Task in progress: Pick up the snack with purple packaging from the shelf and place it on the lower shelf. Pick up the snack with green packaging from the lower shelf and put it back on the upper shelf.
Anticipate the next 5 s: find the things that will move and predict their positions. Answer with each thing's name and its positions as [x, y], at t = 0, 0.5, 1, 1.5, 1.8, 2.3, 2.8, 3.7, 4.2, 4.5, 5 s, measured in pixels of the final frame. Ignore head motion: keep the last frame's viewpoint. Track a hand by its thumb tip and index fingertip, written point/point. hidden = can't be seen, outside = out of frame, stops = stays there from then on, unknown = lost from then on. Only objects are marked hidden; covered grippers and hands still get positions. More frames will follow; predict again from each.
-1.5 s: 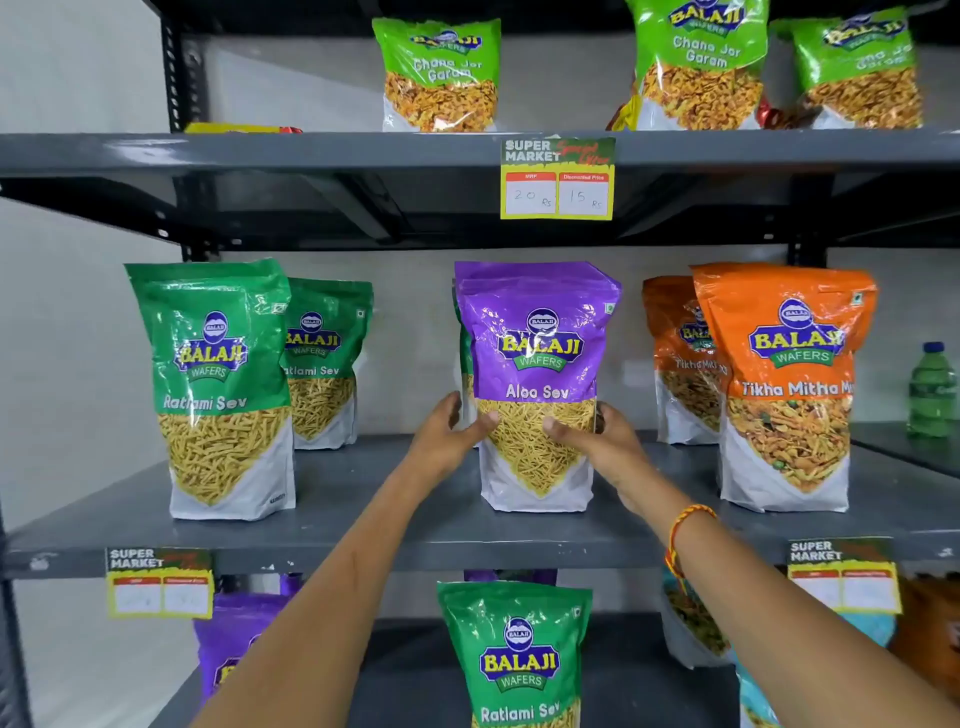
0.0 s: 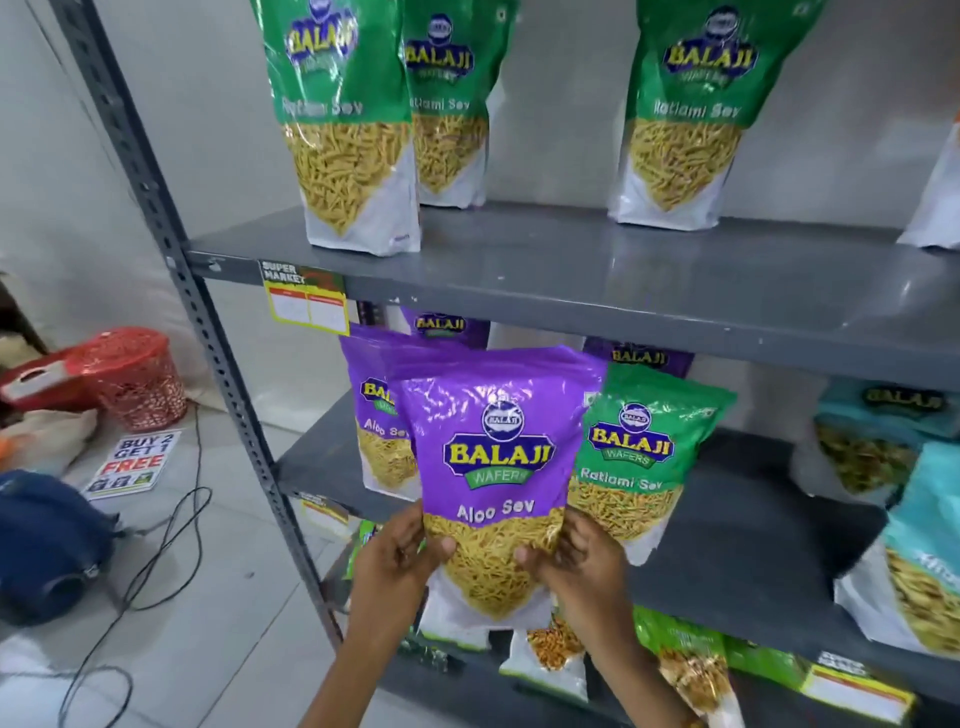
purple Balaji Aloo Sev snack pouch: [495, 488] [492, 447] stops
green Balaji Ratlami Sev snack pouch: [630, 461] [630, 461] [630, 461] [623, 460] [642, 467] [773, 536] [862, 198] [722, 104] [727, 101] [725, 105] [727, 115]
left hand: [458, 549]/[451, 505] [461, 479]/[457, 450] [459, 480]/[434, 455] [593, 519]/[568, 478] [612, 521]/[604, 480] [714, 620]/[711, 557] [746, 379]/[751, 274] [676, 201]/[656, 153] [685, 249]/[662, 217] [677, 253]/[658, 220] [658, 240]/[620, 173]
right hand: [516, 559]/[528, 524] [500, 488]/[511, 461] [530, 492]/[548, 466] [634, 510]/[668, 484] [647, 516]/[666, 497] [792, 643]/[822, 588] [890, 382]/outside [738, 183]/[762, 162] [717, 247]/[740, 206] [716, 250]/[738, 211] [764, 180]/[832, 124]

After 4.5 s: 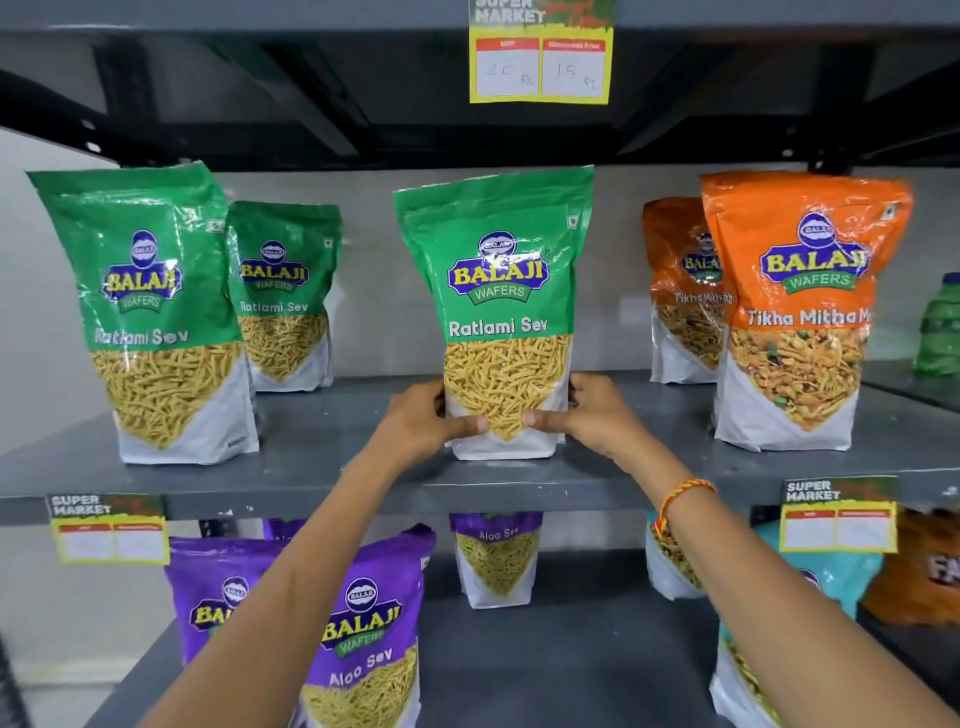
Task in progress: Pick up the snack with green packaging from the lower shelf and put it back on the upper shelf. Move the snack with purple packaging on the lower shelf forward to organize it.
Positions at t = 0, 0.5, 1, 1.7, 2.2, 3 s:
purple Balaji Aloo Sev snack pouch: [362, 642] [362, 642] [362, 642] [403, 642] [506, 629] [506, 637]
left hand: [490, 427]/[473, 398] [467, 426]/[431, 373] outside [366, 718]/[356, 681] [478, 690]/[467, 651] [489, 692]/[469, 656]
right hand: [518, 421]/[529, 387] [524, 382]/[558, 339] [414, 699]/[433, 661] [432, 718]/[431, 673] [524, 693]/[533, 656] [525, 702]/[534, 671]

